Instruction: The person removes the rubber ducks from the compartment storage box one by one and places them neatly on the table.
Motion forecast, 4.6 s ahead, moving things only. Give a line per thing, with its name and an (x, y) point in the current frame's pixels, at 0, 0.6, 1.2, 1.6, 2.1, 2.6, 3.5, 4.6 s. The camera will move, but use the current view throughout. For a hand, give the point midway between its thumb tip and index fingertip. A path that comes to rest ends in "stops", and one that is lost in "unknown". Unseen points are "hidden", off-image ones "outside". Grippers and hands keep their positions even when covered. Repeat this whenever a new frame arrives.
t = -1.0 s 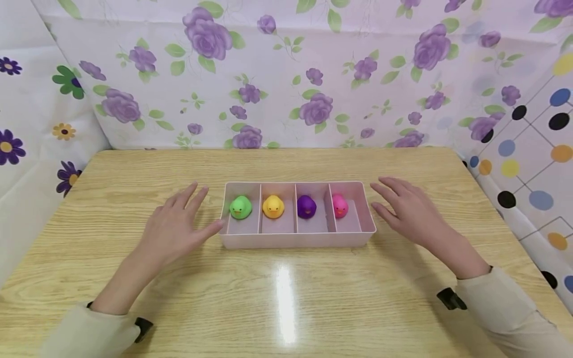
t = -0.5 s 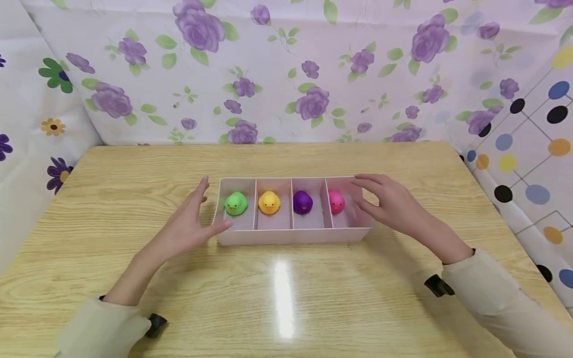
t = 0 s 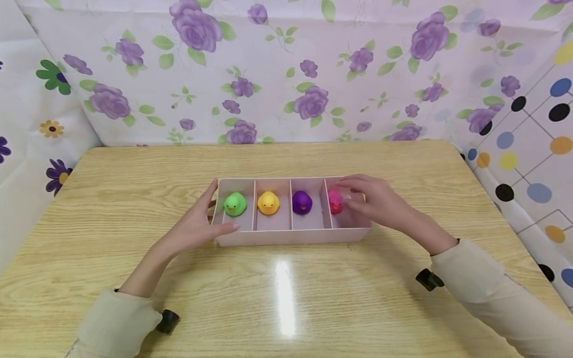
pink rubber duck: (335, 202) (335, 202) (336, 203) (336, 204) (336, 203) (341, 195) (348, 179) (370, 174)
right hand: (335, 194) (326, 199) (329, 205) (328, 206) (326, 203) (335, 192) (344, 175) (365, 169)

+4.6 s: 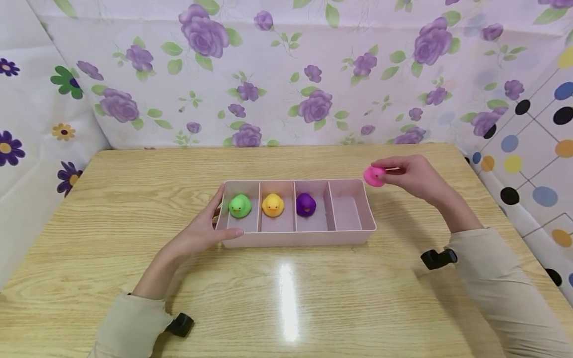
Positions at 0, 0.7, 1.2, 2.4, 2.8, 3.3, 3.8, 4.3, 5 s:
pink rubber duck: (374, 176) (374, 189) stops
right hand: (369, 172) (368, 183) (369, 184) (367, 172) (355, 179) (339, 185) (326, 188) (313, 192) (299, 199)

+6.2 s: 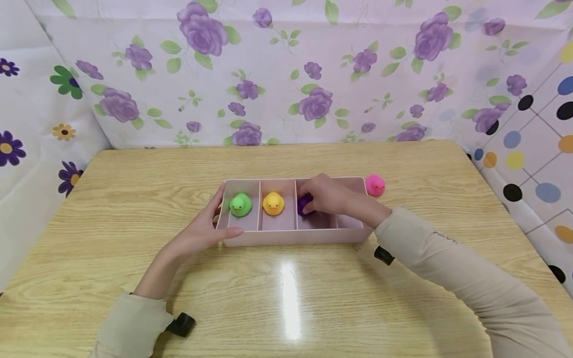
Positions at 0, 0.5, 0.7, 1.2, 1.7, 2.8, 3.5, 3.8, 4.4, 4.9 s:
purple rubber duck: (305, 204) (305, 203) (306, 200) (308, 183) (319, 170) (360, 168) (380, 171) (388, 172) (398, 176) (398, 185)
right hand: (297, 207) (296, 204) (299, 201) (303, 182) (315, 171) (353, 165) (373, 166) (380, 166) (392, 172) (390, 180)

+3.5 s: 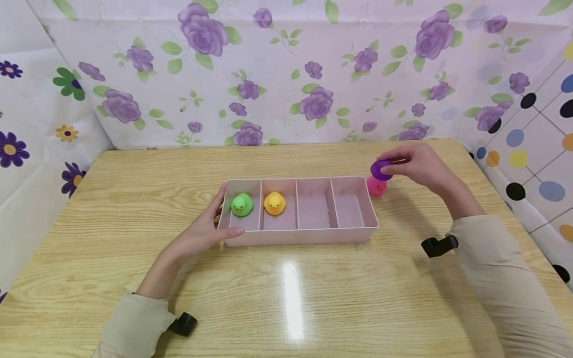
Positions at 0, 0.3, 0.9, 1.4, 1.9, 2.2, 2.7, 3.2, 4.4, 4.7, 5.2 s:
purple rubber duck: (381, 170) (390, 171) (399, 176) (399, 184) stops
right hand: (374, 165) (382, 166) (393, 172) (392, 179) (391, 183) (391, 183) (397, 170) (386, 166) (341, 180) (330, 181) (312, 184)

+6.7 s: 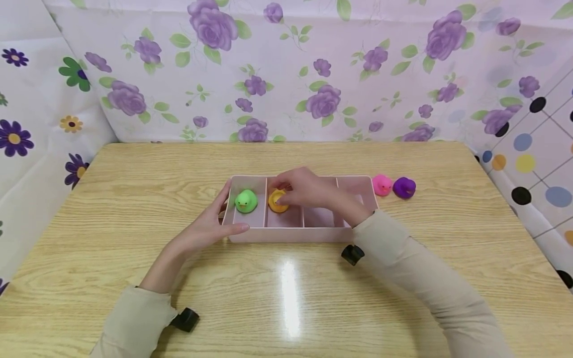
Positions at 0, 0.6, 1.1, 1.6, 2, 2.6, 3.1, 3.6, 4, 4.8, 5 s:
yellow rubber duck: (278, 201) (279, 201) (278, 202) (278, 203) (279, 201) (283, 199) (291, 194) (305, 188) (318, 184) (355, 175) (364, 173)
right hand: (271, 197) (271, 201) (274, 204) (272, 205) (274, 201) (274, 196) (286, 191) (299, 184) (313, 179) (351, 171) (360, 169)

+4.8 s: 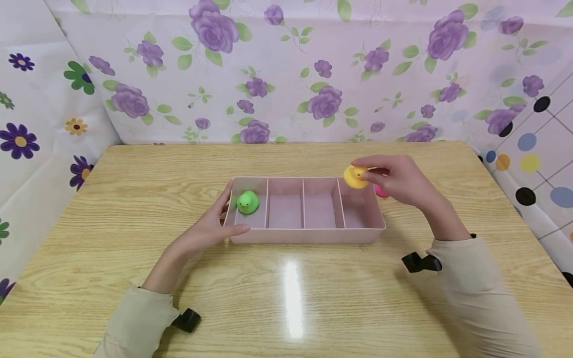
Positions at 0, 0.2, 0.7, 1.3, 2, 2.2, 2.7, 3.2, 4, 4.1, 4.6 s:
yellow rubber duck: (356, 176) (366, 174) (380, 172) (400, 173) (422, 175) (429, 176) (431, 185) (429, 189) stops
right hand: (352, 172) (361, 170) (376, 170) (395, 170) (416, 170) (422, 171) (425, 179) (422, 184) (424, 183) (425, 180) (418, 174)

